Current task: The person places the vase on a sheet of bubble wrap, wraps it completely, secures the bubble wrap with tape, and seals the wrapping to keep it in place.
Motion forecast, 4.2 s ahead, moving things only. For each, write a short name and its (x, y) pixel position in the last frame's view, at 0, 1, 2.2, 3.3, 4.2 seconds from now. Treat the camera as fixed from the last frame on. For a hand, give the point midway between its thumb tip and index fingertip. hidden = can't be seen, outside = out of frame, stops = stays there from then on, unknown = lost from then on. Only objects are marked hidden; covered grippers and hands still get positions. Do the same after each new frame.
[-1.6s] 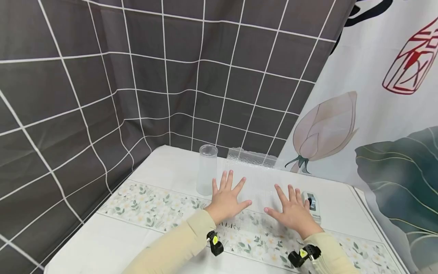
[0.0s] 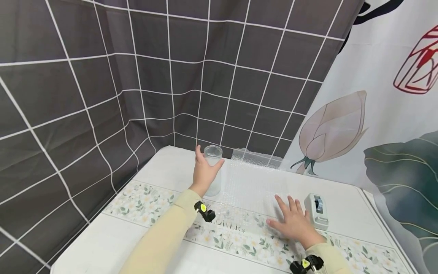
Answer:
clear glass vase: (212, 170) (221, 167) (253, 193) (256, 191) (260, 205)
left hand: (213, 152) (227, 152) (254, 174) (247, 176) (256, 203)
right hand: (275, 209) (267, 198) (259, 197) (267, 197) (269, 207)

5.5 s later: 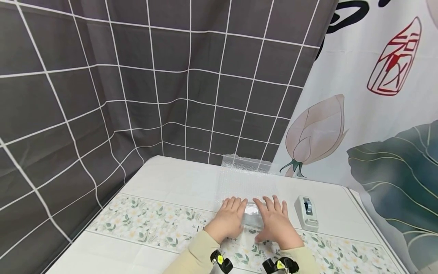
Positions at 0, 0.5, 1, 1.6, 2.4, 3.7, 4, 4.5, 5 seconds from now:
right hand: (259, 221) (259, 215) (256, 217) (255, 217) (252, 222) (254, 219) (252, 214) (256, 219) (257, 219)

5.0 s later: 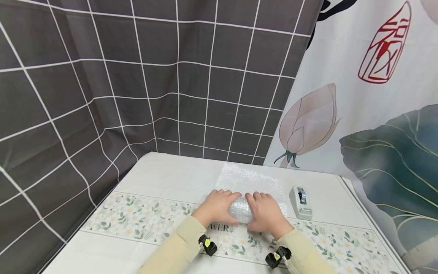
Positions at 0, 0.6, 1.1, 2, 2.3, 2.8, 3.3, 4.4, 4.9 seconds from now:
bubble wrap sheet: (246, 192) (246, 196) (245, 198) (240, 199) (240, 200) (237, 203) (238, 207) (237, 209) (237, 212)
left hand: (242, 209) (235, 210) (235, 212) (234, 211) (230, 211) (230, 211) (234, 210) (233, 216) (233, 213)

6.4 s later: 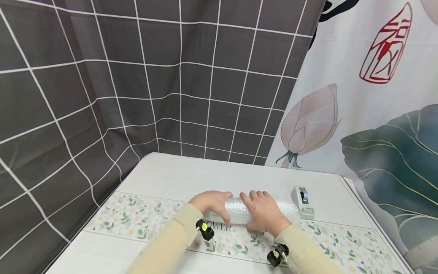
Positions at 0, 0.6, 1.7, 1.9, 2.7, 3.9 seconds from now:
clear glass vase: (239, 210) (238, 208) (238, 206) (238, 203) (242, 194) (241, 194)
bubble wrap sheet: (241, 210) (240, 208) (241, 205) (241, 202) (248, 194) (247, 194)
left hand: (234, 214) (233, 206) (233, 207) (230, 203) (225, 195) (226, 195)
right hand: (248, 210) (249, 212) (247, 205) (246, 202) (311, 207) (315, 210)

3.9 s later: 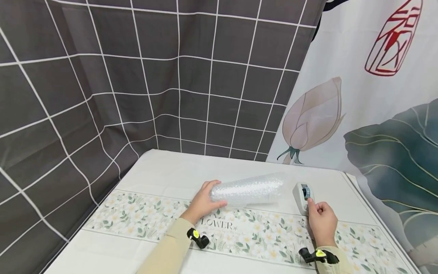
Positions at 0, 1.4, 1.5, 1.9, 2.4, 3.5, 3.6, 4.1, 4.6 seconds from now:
clear glass vase: (242, 192) (242, 192) (242, 192) (242, 189) (241, 187) (241, 185) stops
bubble wrap sheet: (248, 191) (248, 191) (248, 191) (247, 188) (245, 187) (245, 184) stops
strip of clear tape: (308, 197) (309, 209) (309, 209) (309, 210) (308, 218) (259, 210) (254, 208) (239, 203) (236, 198)
left hand: (227, 193) (227, 192) (226, 192) (230, 188) (231, 186) (234, 186) (233, 186) stops
right hand: (317, 207) (319, 220) (319, 221) (319, 221) (319, 225) (262, 210) (258, 210) (243, 206) (239, 202)

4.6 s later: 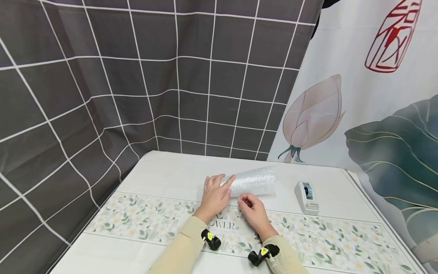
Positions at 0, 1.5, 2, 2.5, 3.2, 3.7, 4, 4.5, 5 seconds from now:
bubble wrap sheet: (246, 182) (244, 182) (239, 178) (239, 177) (237, 180) (238, 181) (243, 181) (241, 177) (244, 179)
left hand: (235, 182) (240, 182) (238, 177) (237, 174) (237, 174) (237, 175) (236, 176) (243, 188) (237, 186)
right hand: (241, 202) (256, 184) (242, 175) (240, 176) (240, 180) (244, 180) (257, 178) (253, 183) (255, 183)

